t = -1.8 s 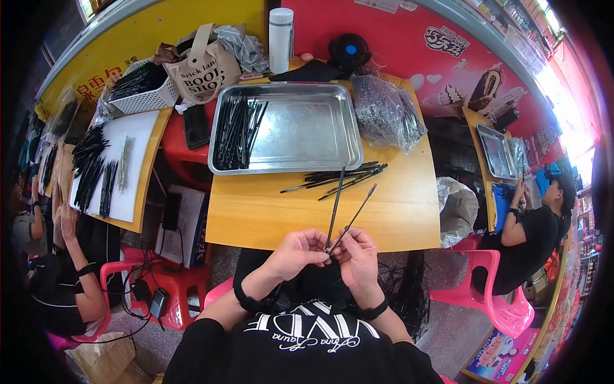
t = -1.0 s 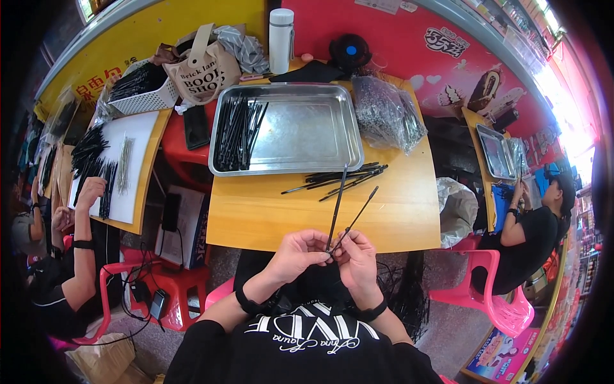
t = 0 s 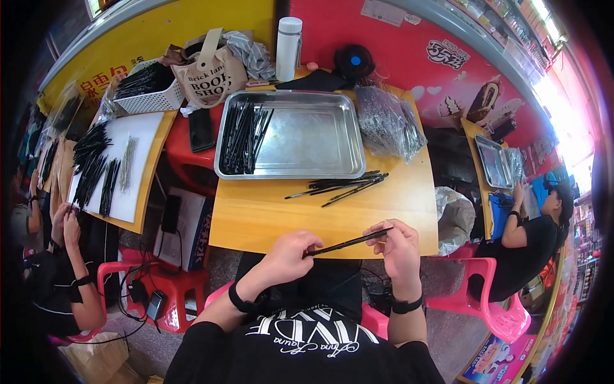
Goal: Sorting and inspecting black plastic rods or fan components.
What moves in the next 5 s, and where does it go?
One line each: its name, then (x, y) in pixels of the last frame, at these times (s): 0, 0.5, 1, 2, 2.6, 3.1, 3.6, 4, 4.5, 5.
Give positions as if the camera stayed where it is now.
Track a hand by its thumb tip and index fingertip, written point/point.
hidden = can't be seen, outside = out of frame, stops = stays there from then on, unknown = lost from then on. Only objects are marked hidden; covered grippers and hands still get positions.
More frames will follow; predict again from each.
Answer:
black hinged rod assembly: (347, 243) (346, 244) (348, 244) (244, 127) hidden hidden hidden hidden hidden hidden
black hinged rod assembly: hidden hidden hidden hidden (348, 197) (354, 211) (347, 226) (350, 219) (324, 204) (327, 212)
left hand: (313, 254)/(319, 246) (328, 262)/(331, 258) (326, 259)/(331, 259) (240, 159)/(246, 133) (251, 158)/(241, 132) (279, 185)/(278, 165) (351, 260)/(357, 260) (344, 257)/(351, 249) (331, 241)/(331, 241) (325, 249)/(324, 245)
right hand: (387, 225)/(378, 228) (376, 243)/(366, 246) (374, 237)/(369, 237) (352, 243)/(350, 238) (377, 201)/(374, 187) (389, 212)/(388, 211) (357, 258)/(356, 255) (350, 257)/(345, 253) (403, 185)/(401, 181) (395, 135)/(396, 133)

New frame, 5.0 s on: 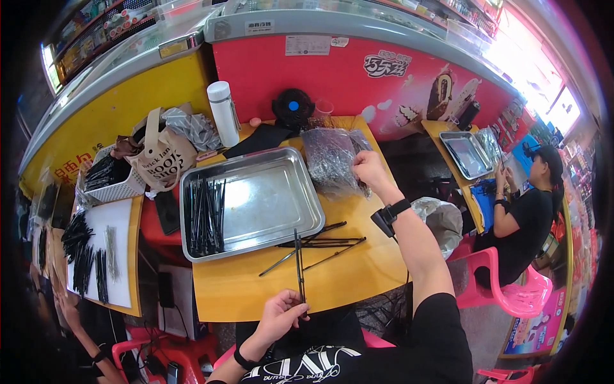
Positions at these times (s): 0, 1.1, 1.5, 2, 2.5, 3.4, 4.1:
black hinged rod assembly: (299, 269) (315, 269) (316, 275) (328, 285) (308, 280) (312, 284) (316, 290)
thin silver wire: hidden (310, 278) (296, 287) (303, 293) (319, 316) (313, 286) (315, 287)
left hand: (305, 305)/(304, 301) (323, 299)/(324, 297) (308, 312)/(310, 307) (312, 320)/(316, 314) (304, 312)/(304, 309) (305, 322)/(301, 309) (304, 325)/(301, 315)
right hand: (352, 169)/(353, 166) (341, 313)/(338, 316) (312, 316)/(312, 309) (311, 317)/(309, 299) (320, 308)/(320, 285) (312, 295)/(312, 285) (309, 296)/(309, 287)

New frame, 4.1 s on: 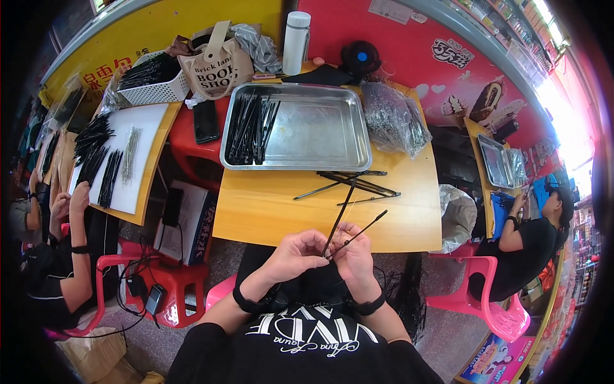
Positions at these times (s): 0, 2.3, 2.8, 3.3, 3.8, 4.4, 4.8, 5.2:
black hinged rod assembly: (347, 228) (332, 225) (324, 227) (329, 238) (338, 235) (339, 234) (341, 237) (288, 158)
thin silver wire: (345, 227) (349, 232) (339, 224) (337, 239) (344, 239) (350, 237) (347, 240) hidden
left hand: (326, 263)/(327, 250) (311, 262)/(314, 253) (307, 267)/(310, 257) (304, 272)/(310, 262) (317, 257)/(319, 252) (317, 254)/(321, 252) (321, 256)/(324, 252) (274, 196)/(281, 168)
right hand: (338, 233)/(339, 225) (378, 211)/(372, 210) (361, 195)/(355, 198) (362, 214)/(358, 215) (368, 222)/(364, 223) (338, 246)/(345, 230) (328, 248)/(341, 235) (335, 239)/(340, 227)

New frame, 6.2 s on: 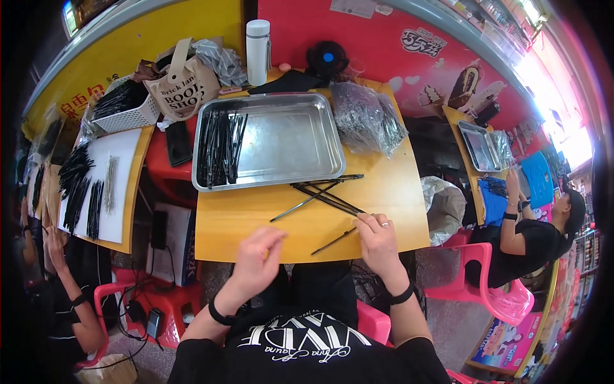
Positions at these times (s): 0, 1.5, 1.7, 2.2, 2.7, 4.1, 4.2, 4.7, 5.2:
black hinged rod assembly: (337, 239) (337, 226) (335, 217) (329, 217) (328, 224) (336, 242) (333, 243) (330, 244) (338, 250)
thin silver wire: hidden hidden hidden hidden (432, 146) (386, 226) (360, 235) (344, 239) (363, 239)
left hand: (278, 244)/(285, 234) (320, 275)/(329, 271) (318, 271)/(326, 267) (315, 267)/(324, 263) (317, 265)/(324, 260) (320, 270)/(330, 250) (320, 271)/(330, 249) (319, 272)/(331, 252) (317, 274)/(324, 256)
right hand: (364, 233)/(358, 223) (388, 129)/(390, 127) (384, 127)/(385, 124) (386, 129)/(386, 124) (416, 153)/(422, 140) (369, 238)/(367, 232) (350, 245)/(348, 239) (340, 248)/(336, 242) (357, 241)/(352, 239)

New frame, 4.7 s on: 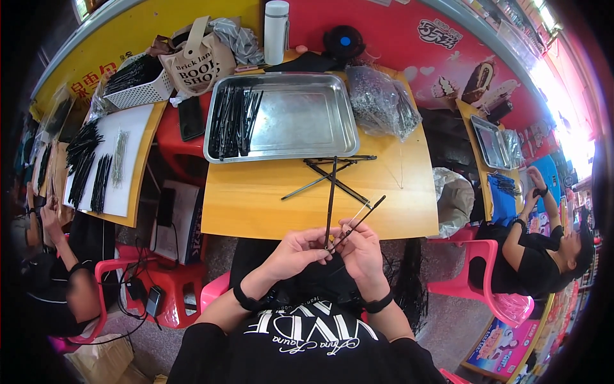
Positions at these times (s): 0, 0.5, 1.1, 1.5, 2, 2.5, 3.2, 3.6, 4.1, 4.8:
black hinged rod assembly: (342, 215) (351, 222) (352, 235) (351, 234) (353, 234) (348, 229) (276, 146) (222, 113) hidden hidden
black hinged rod assembly: (340, 184) (340, 184) (340, 184) (340, 184) (340, 184) (340, 184) (340, 184) (340, 184) (344, 196) (342, 203)
thin silver wire: (353, 219) (373, 219) (359, 239) (357, 241) (358, 239) (355, 233) hidden hidden hidden hidden
left hand: (326, 251)/(339, 230) (324, 253)/(332, 234) (318, 269)/(332, 260) (328, 255)/(336, 246) (327, 249)/(333, 245) (325, 249)/(330, 241) (266, 184)/(267, 160) (220, 139)/(220, 123) (275, 191)/(277, 178) (283, 193)/(286, 187)
right hand: (348, 227)/(344, 222) (367, 220)/(361, 218) (383, 218)/(375, 222) (385, 225)/(376, 228) (385, 226)/(377, 228) (339, 241)/(346, 230) (338, 236)/(344, 219) (355, 225)/(357, 217) (366, 226)/(367, 216) (350, 239)/(358, 233)

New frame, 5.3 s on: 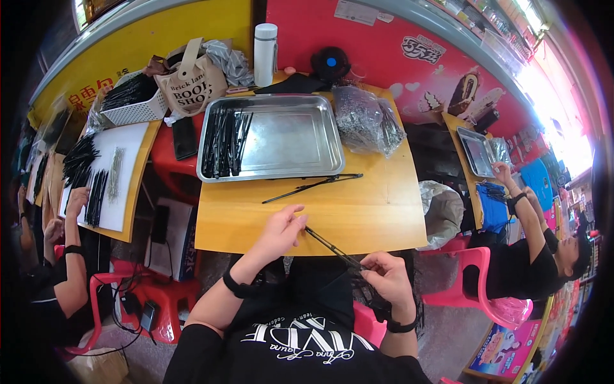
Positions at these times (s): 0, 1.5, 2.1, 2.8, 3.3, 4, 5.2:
black hinged rod assembly: (334, 249) (320, 216) (323, 221) (324, 224) (323, 224) (325, 246) (323, 243)
thin silver wire: (390, 185) (395, 200) (334, 240) (338, 228) (334, 234) (337, 246) (333, 246)
left hand: (305, 224)/(306, 214) (309, 258)/(310, 254) (310, 264)/(311, 254) (310, 266)/(313, 252) (309, 268)/(312, 254) (287, 270)/(295, 261) (302, 262)/(306, 257)
right hand: (364, 273)/(364, 264) (391, 202)/(392, 203) (336, 240)/(339, 234) (330, 242)/(331, 234) (327, 240)/(328, 234) (367, 227)/(361, 229) (316, 258)/(321, 247)

